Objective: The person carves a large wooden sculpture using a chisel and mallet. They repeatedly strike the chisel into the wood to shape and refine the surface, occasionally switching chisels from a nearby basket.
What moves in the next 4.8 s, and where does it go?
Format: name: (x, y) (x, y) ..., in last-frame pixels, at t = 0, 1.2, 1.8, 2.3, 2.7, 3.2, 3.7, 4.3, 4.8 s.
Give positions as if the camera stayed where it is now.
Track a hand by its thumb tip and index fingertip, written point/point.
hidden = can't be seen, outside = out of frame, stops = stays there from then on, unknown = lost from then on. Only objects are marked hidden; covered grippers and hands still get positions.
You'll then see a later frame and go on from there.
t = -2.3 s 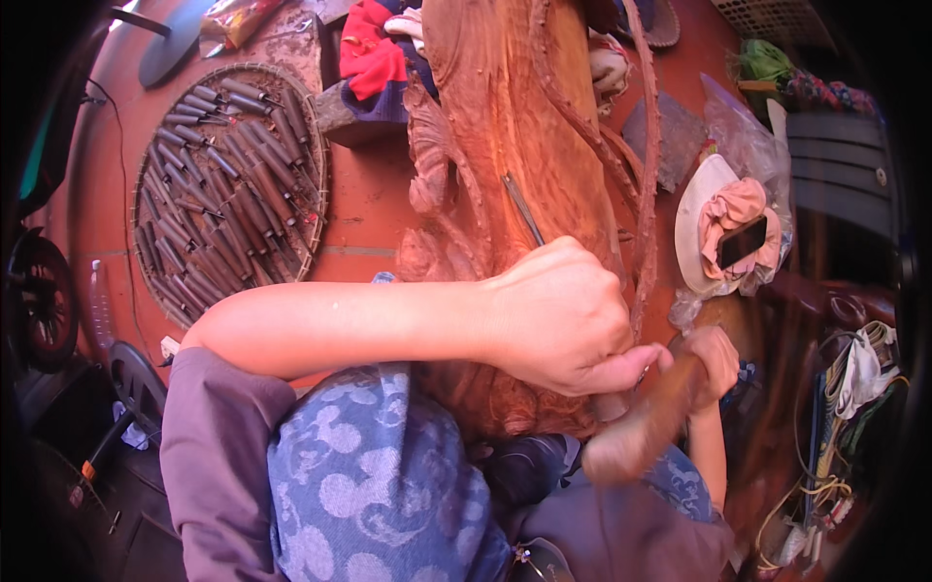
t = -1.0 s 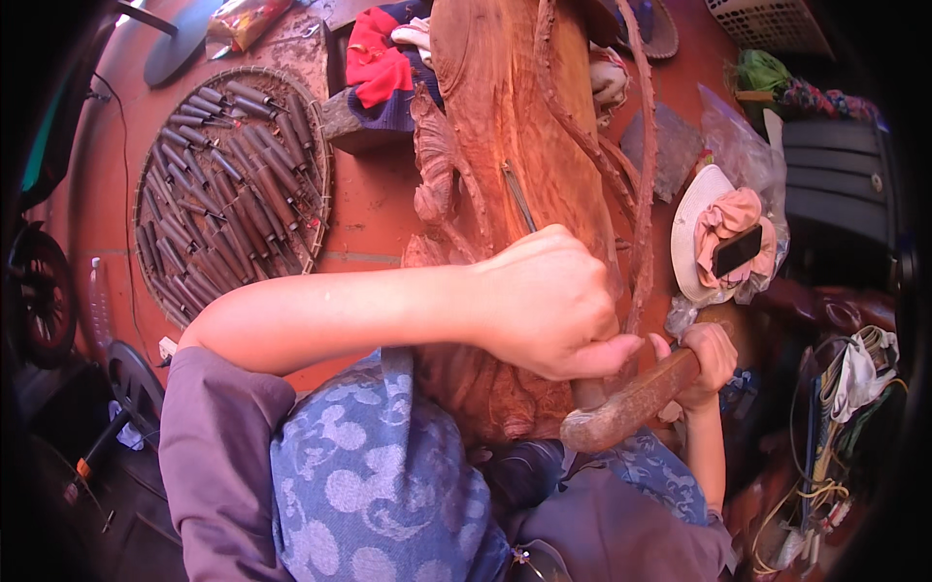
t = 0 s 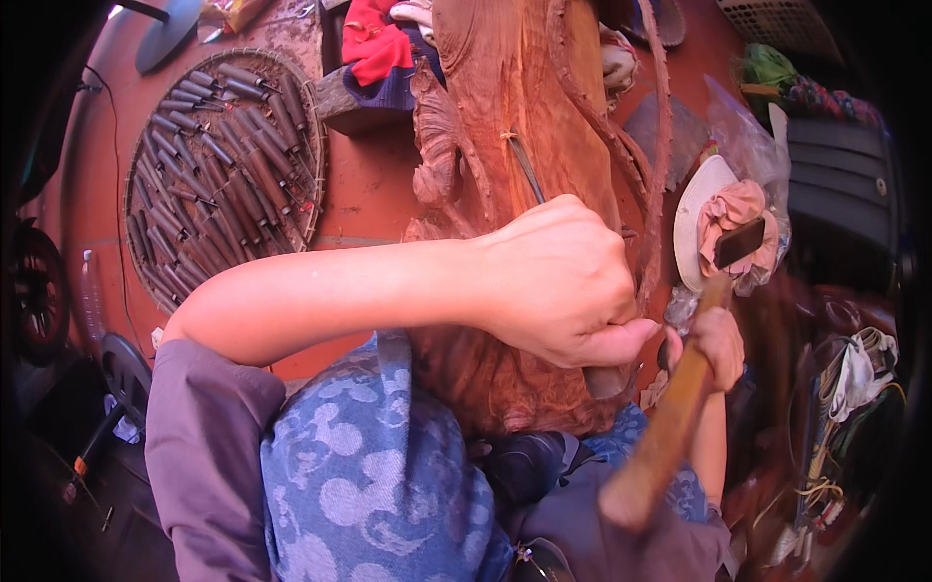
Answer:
wooden club mallet: (674, 409) (687, 460) (659, 460) (653, 460) (660, 451) (673, 427) (679, 417) (674, 421) (673, 427)
narrow dark-bladed chisel: (537, 195) hidden (285, 216) (246, 251) (220, 307) hidden hidden hidden hidden
left hand: (638, 331)/(569, 310) (501, 399)/(453, 337) (289, 236)/(279, 243) (256, 248)/(251, 258) (227, 255)/(218, 271) (244, 200)/(225, 201) (188, 243)/(185, 238) (211, 254)/(198, 252) (175, 190)/(168, 174)
right hand: (654, 331)/(696, 338) (691, 428)/(714, 416) (684, 465)/(686, 453) (681, 466)/(681, 453) (684, 452)/(687, 441) (678, 450)/(688, 422) (684, 443)/(695, 410) (697, 438)/(701, 412) (684, 398)/(697, 379)

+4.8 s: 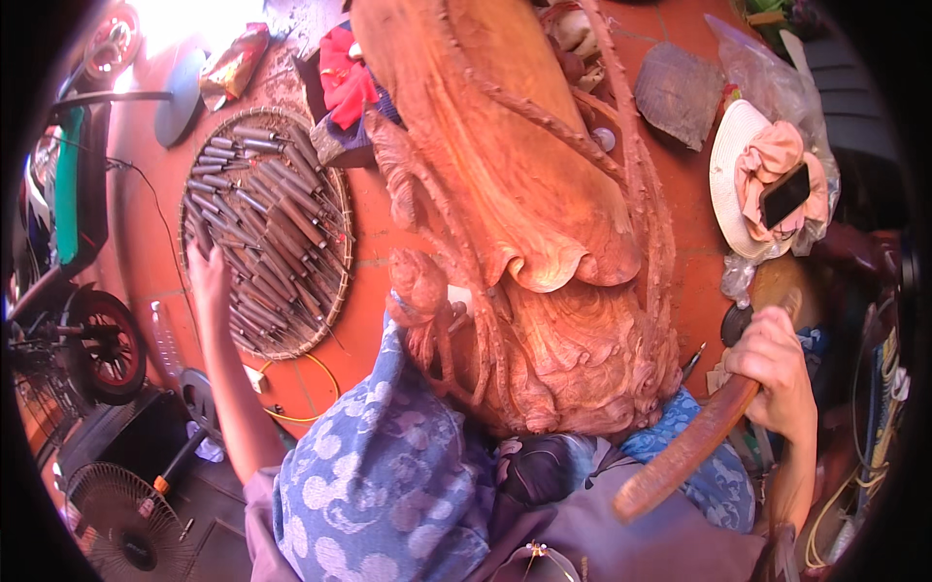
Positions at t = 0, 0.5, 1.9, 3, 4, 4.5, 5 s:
wooden club mallet: (712, 422) (715, 416) (730, 396) (728, 382) (733, 377) (722, 370) (724, 370)
chisel with wide shiny blade: (202, 243) (545, 356) (558, 289) (554, 284) (560, 287) (557, 277) (553, 277)
left hand: (226, 247)/(218, 234) (653, 453)/(642, 422) (704, 367)/(670, 354) (700, 346)/(641, 341) (709, 328)/(661, 334) (706, 317)/(654, 323) (698, 325)/(645, 324)
right hand: (726, 387)/(738, 366) (672, 398)/(705, 360) (678, 339)/(704, 343) (682, 309)/(709, 314) (681, 314)/(715, 313) (677, 306)/(705, 308) (679, 304)/(706, 307)

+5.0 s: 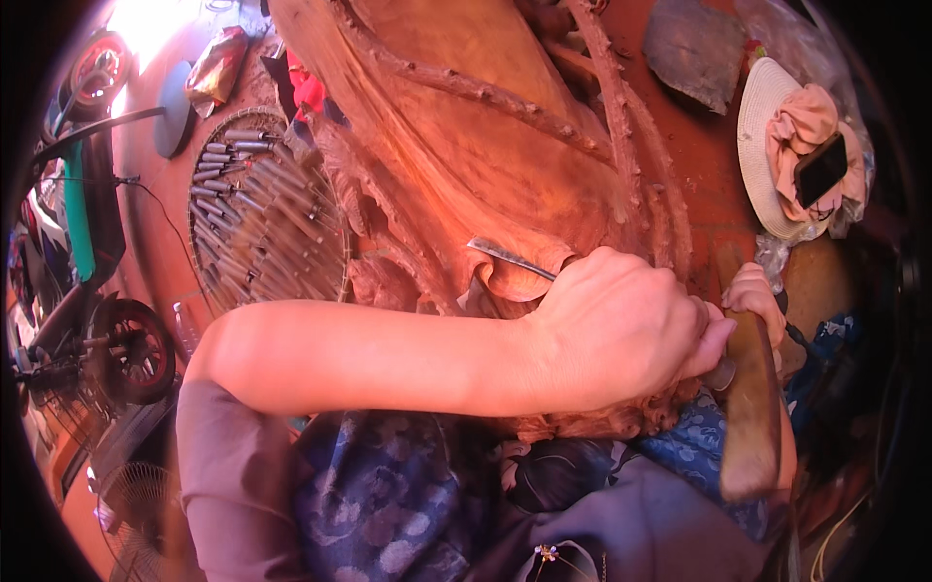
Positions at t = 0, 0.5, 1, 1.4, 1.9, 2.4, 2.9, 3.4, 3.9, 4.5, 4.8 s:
wooden club mallet: (750, 378) (747, 386) (764, 382) (758, 378) (753, 367) (746, 371) (740, 368) (776, 387) (749, 373) (758, 373) (743, 369)
chisel with wide shiny blade: (546, 275) (539, 272) (566, 291) (553, 274) (548, 272) (545, 267) (563, 263) (562, 282) (549, 273) (544, 269) (543, 268)
left hand: (720, 340)/(657, 332) (708, 351)/(640, 339) (735, 368)/(674, 355) (728, 339)/(662, 335) (718, 348)/(653, 339) (705, 350)/(649, 334) (705, 401)/(648, 363) (727, 362)/(675, 351) (728, 358)/(657, 354) (713, 355)/(650, 346) (701, 353)/(652, 337)
right hand: (703, 296)/(734, 302) (708, 294)/(737, 308) (709, 298)/(743, 302) (705, 300)/(736, 305) (707, 296)/(739, 306) (708, 288)/(739, 298) (702, 295)/(732, 301) (711, 314)/(750, 313) (702, 305)/(736, 308) (703, 296)/(737, 302) (707, 289)/(737, 297)

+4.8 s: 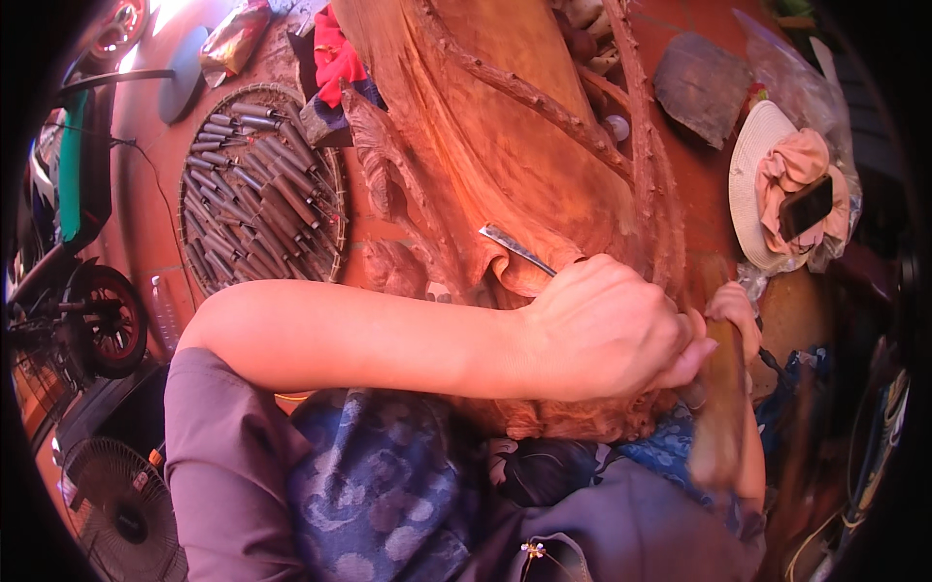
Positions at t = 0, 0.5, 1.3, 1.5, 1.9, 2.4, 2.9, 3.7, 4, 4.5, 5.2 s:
wooden club mallet: (721, 381) (723, 376) (708, 358) (714, 368) (725, 371) (721, 373) (747, 393) (734, 387) (742, 402) (723, 394) (720, 385)
chisel with wide shiny blade: (548, 269) (547, 263) (534, 256) (532, 257) (533, 253) (551, 279) (561, 275) (567, 292) (558, 295) (550, 283) (544, 272)
left hand: (690, 356)/(643, 341) (683, 354)/(637, 338) (670, 365)/(611, 344) (665, 364)/(601, 343) (652, 362)/(602, 339) (670, 402)/(618, 373) (710, 366)/(667, 354) (686, 424)/(634, 394) (699, 415)/(654, 393) (692, 399)/(647, 381) (684, 388)/(636, 367)
right hand: (690, 306)/(718, 315) (697, 304)/(723, 315) (696, 299)/(723, 308) (696, 300)/(724, 309) (699, 294)/(730, 304) (696, 310)/(734, 312) (700, 325)/(737, 330) (693, 314)/(726, 320) (694, 337)/(734, 338) (693, 330)/(725, 334) (689, 321)/(720, 326)

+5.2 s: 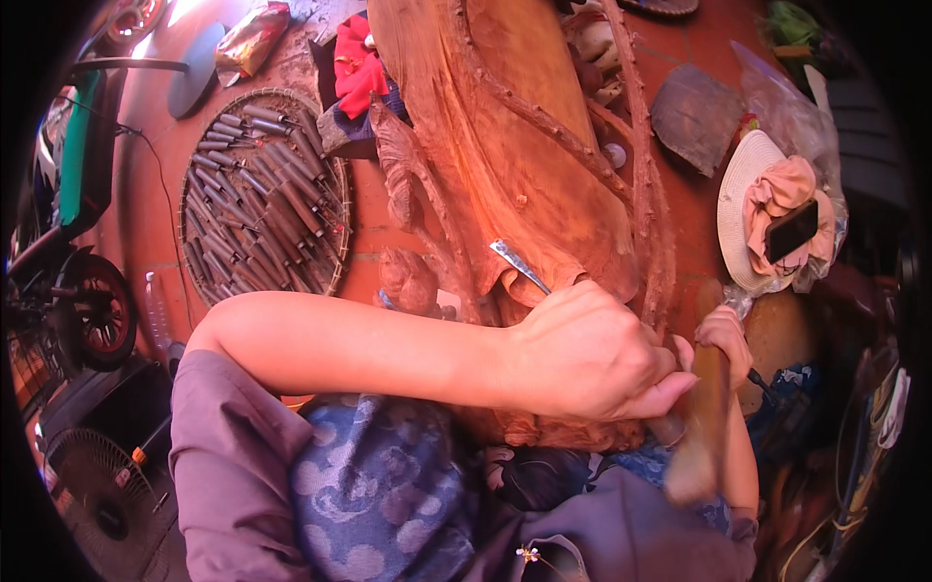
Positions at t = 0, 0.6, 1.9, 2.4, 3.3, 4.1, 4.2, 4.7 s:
wooden club mallet: (706, 397) (702, 399) (703, 393) (715, 406) (707, 393) (702, 389) (682, 370) (708, 391)
chisel with wide shiny blade: (545, 288) (537, 284) (545, 281) (550, 280) (541, 269) (528, 262) (520, 255) (546, 309)
left hand: (673, 394)/(628, 377) (654, 392)/(606, 373) (641, 399)/(594, 373) (685, 365)/(630, 354) (655, 370)/(603, 352) (636, 371)/(585, 347) (634, 365)/(582, 342) (642, 417)/(596, 393)
right hand: (677, 338)/(707, 342) (679, 337)/(708, 341) (675, 335)/(711, 336) (673, 347)/(712, 340) (679, 325)/(713, 326) (673, 325)/(706, 329) (673, 320)/(706, 322) (676, 334)/(714, 332)

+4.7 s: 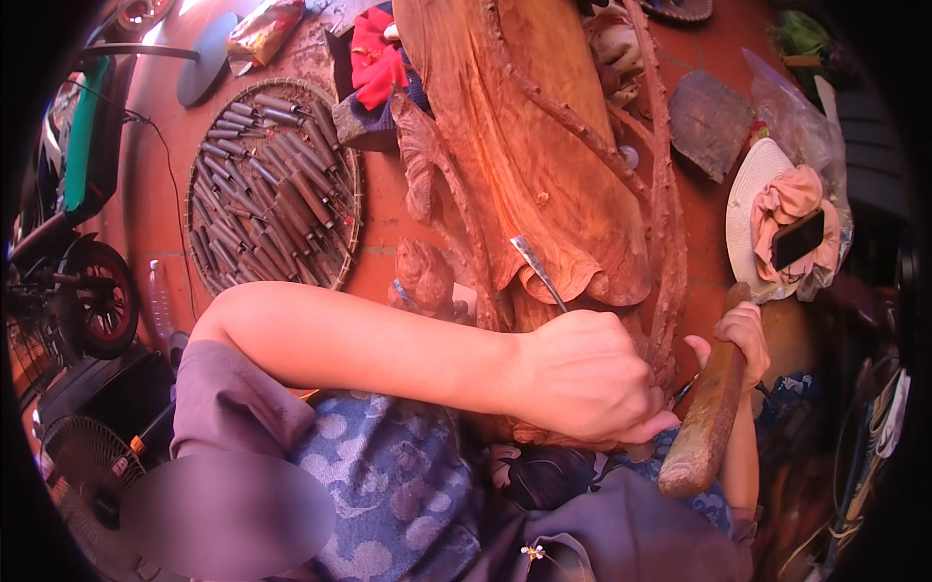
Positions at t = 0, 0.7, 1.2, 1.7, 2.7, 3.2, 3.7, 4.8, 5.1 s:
wooden club mallet: (715, 394) (705, 395) (712, 388) (708, 376) (696, 359) (697, 347) (717, 411) (661, 492) (666, 480)
chisel with wide shiny blade: (562, 306) (543, 257) (541, 253) (535, 238) (532, 241) (529, 231) (505, 284) (261, 207) (233, 275)
left hand: (652, 416)/(608, 391) (646, 375)/(600, 350) (640, 371)/(590, 347) (628, 358)/(580, 334) (630, 365)/(583, 338) (622, 354)/(573, 330) (596, 446)/(545, 395) (280, 175)/(298, 172) (223, 242)/(228, 255)
right hand: (685, 337)/(723, 336) (685, 331)/(719, 333) (690, 326)/(727, 329) (694, 315)/(728, 323) (692, 307)/(726, 314) (696, 303)/(730, 313) (698, 360)/(735, 361) (680, 497)/(677, 488) (686, 484)/(687, 472)

